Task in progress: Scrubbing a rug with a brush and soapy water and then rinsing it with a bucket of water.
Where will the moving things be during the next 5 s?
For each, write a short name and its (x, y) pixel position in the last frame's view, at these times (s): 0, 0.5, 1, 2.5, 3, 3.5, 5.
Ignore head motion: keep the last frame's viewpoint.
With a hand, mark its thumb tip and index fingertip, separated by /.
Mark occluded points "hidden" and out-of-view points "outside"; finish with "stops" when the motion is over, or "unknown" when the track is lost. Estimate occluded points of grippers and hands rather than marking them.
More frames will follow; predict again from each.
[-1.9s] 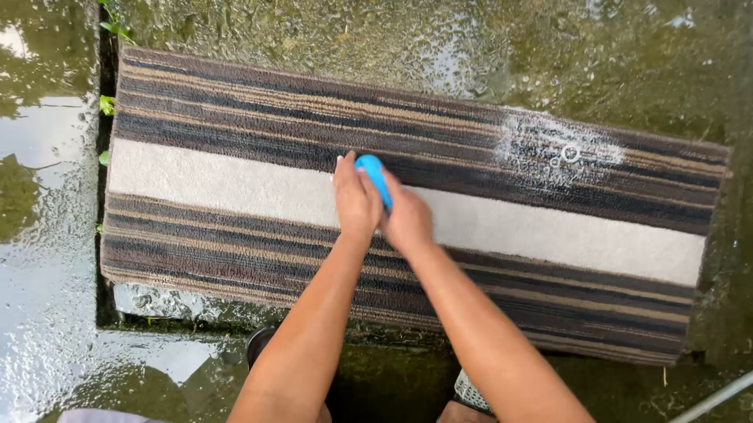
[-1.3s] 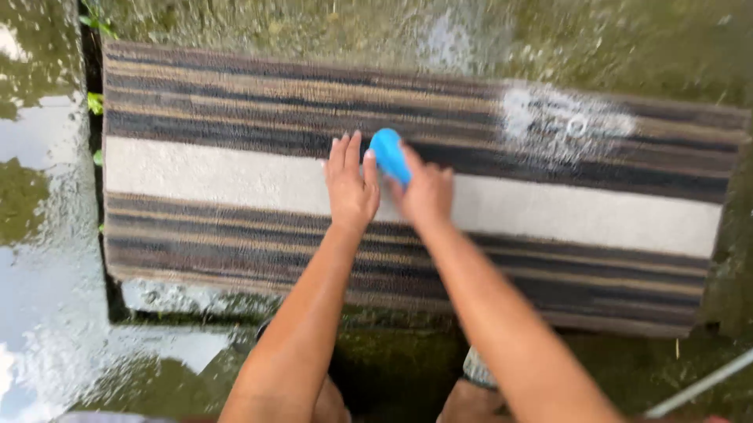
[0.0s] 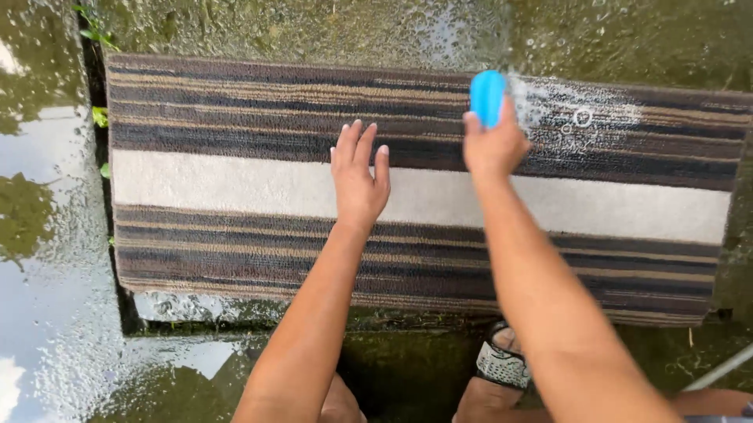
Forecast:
blue scrub brush: (487, 101) (501, 85) (514, 85) (562, 111) (571, 127) (590, 135) (505, 128)
left hand: (382, 150)/(372, 126) (370, 143)/(356, 120) (368, 150)/(348, 126) (442, 147)/(437, 115) (464, 134)/(461, 101) (517, 145)/(518, 114) (522, 141)/(517, 110)
right hand: (468, 115)/(505, 93) (482, 99)/(516, 78) (480, 107)/(514, 81) (530, 122)/(562, 99) (549, 144)/(580, 125) (569, 152)/(601, 134) (503, 151)/(525, 117)

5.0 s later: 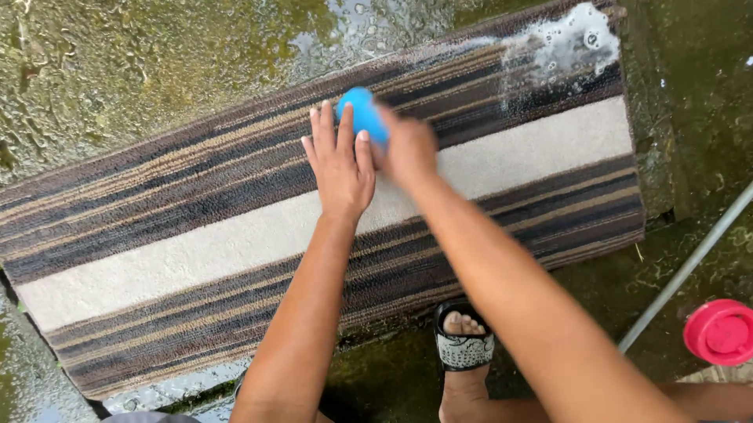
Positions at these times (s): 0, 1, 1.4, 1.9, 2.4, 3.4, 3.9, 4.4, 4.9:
blue scrub brush: (364, 118) (447, 85) (431, 93) (430, 86) (437, 95) (432, 105) (587, 55) (593, 49) (501, 72)
left hand: (362, 135)/(347, 104) (398, 175)/(371, 124) (406, 185)/(371, 116) (415, 180)/(373, 115) (403, 166)/(376, 117) (406, 126)/(378, 107) (507, 107)/(487, 69) (463, 98)/(445, 64) (465, 90)/(440, 58)
right hand: (373, 140)/(378, 99) (430, 109)/(463, 70) (416, 113)/(446, 80) (414, 109)/(444, 77) (423, 121)/(453, 81) (419, 128)/(441, 88) (564, 73)/(601, 43) (566, 66)/(594, 52) (485, 95)/(513, 65)

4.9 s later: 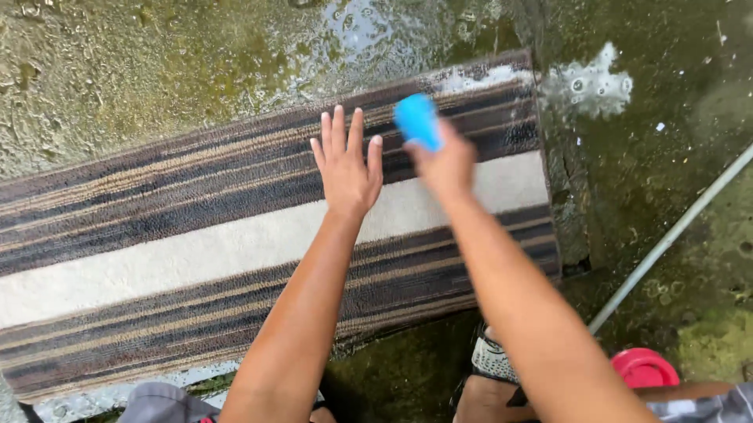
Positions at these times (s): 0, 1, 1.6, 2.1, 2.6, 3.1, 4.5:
blue scrub brush: (419, 123) (361, 142) (354, 172) (338, 175) (321, 178) (361, 137) (481, 113)
left hand: (377, 139)/(356, 110) (366, 141)/(351, 115) (337, 168)/(321, 141) (335, 196)/(314, 169) (322, 195)/(302, 166) (320, 193)/(301, 161) (387, 180)/(374, 145)
right hand: (405, 142)/(430, 117) (369, 158)/(378, 143) (354, 196)/(365, 161) (322, 245)/(331, 211) (333, 187)/(336, 166) (350, 156)/(370, 136) (454, 128)/(474, 115)

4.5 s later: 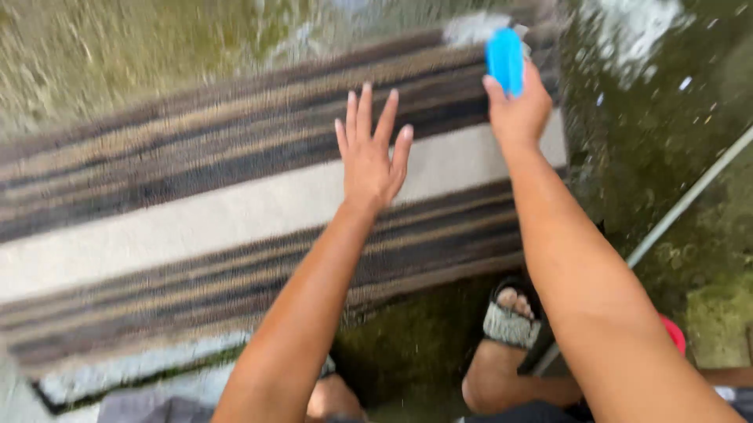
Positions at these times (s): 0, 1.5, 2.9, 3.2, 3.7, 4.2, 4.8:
blue scrub brush: (506, 62) (420, 84) (551, 122) (415, 157) (383, 198) (483, 180) (516, 200)
left hand: (407, 131)/(394, 93) (433, 107)/(418, 72) (438, 139)/(428, 98) (447, 171)/(442, 134) (473, 178)/(464, 139) (445, 177)/(436, 136) (485, 216)/(483, 182)
right hand: (476, 79)/(498, 65) (417, 106)/(433, 70) (526, 134)/(559, 120) (414, 182)/(423, 176) (397, 219)/(412, 207) (464, 191)/(496, 179) (494, 210)/(527, 193)

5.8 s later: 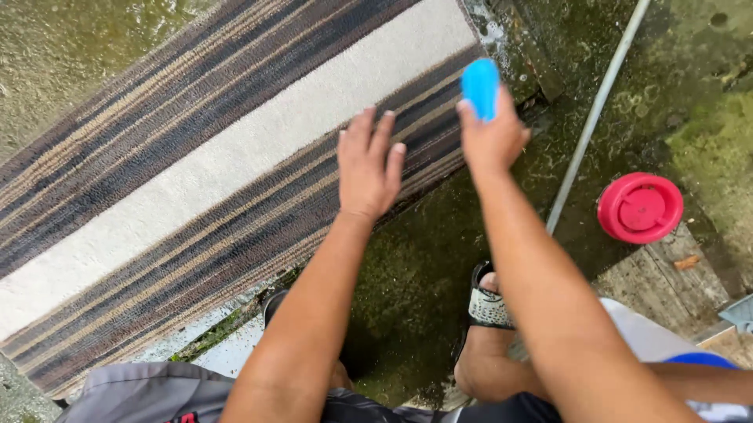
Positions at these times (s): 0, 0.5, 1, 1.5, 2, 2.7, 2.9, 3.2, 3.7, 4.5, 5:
blue scrub brush: (481, 90) (466, 111) (339, 142) (333, 103) (326, 60) (235, 90) (277, 61) (235, 68) (253, 71) (164, 69) (235, 38)
left hand: (395, 141)/(381, 109) (380, 145)/(360, 117) (315, 151)/(286, 130) (309, 130)/(283, 105) (264, 130)/(241, 113) (255, 109)/(210, 89) (295, 71)/(256, 49) (257, 85)/(217, 68) (275, 92)/(237, 74) (190, 76)/(151, 73) (258, 56)/(217, 45)
right hand: (462, 105)/(495, 84) (446, 127)/(482, 104) (340, 159)/(345, 126) (334, 161)/(340, 132) (318, 86)/(338, 46) (311, 96)/(312, 63) (300, 102)/(310, 68) (309, 98)/(310, 65) (308, 98)/(309, 65) (310, 89)/(310, 56) (300, 92)/(305, 55)

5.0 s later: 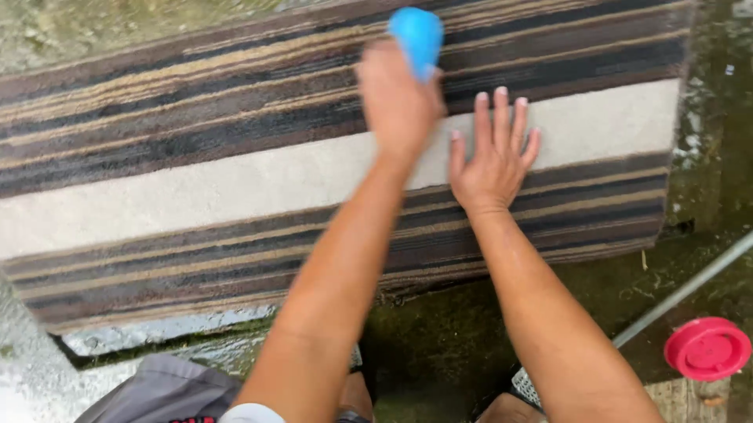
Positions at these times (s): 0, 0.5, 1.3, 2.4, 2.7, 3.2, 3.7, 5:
blue scrub brush: (415, 41) (450, 39) (253, 125) (370, 225) (242, 255) (260, 245) (360, 265) (204, 240)
left hand: (432, 72)/(392, 40) (463, 74)/(430, 27) (281, 136)/(230, 128) (385, 235)/(346, 222) (265, 252)/(216, 259) (281, 249)/(240, 247) (381, 280)/(342, 264) (224, 251)/(183, 244)
right hand: (459, 133)/(486, 95) (454, 143)/(480, 103) (454, 155)/(480, 117) (451, 154)/(465, 131) (345, 253)/(335, 234) (387, 234)/(381, 215) (391, 222)/(389, 210) (275, 225)/(266, 211)

